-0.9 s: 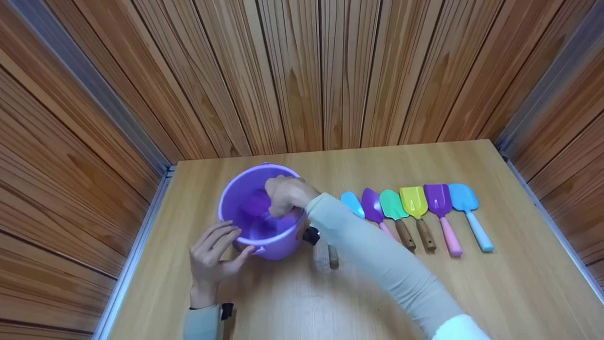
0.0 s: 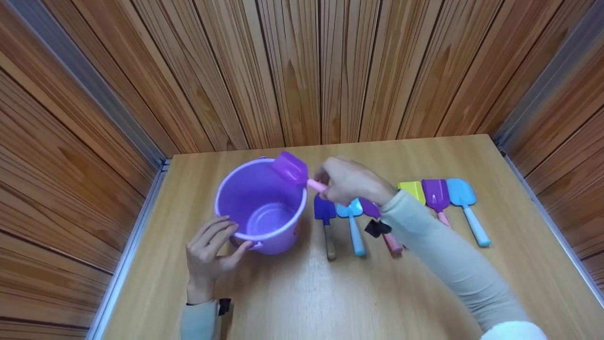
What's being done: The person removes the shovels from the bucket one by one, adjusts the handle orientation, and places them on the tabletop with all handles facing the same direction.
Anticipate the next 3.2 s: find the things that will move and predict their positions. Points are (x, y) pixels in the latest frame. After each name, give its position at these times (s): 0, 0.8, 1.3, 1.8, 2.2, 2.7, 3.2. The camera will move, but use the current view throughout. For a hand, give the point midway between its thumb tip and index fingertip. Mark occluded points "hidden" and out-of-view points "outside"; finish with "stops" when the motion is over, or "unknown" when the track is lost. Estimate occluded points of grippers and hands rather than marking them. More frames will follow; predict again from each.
purple square shovel with pink handle: (303, 178) (376, 163) (419, 161) (453, 171) (473, 181) (490, 197) hidden
right hand: (322, 193) (393, 180) (432, 177) (463, 185) (483, 197) (497, 211) unknown

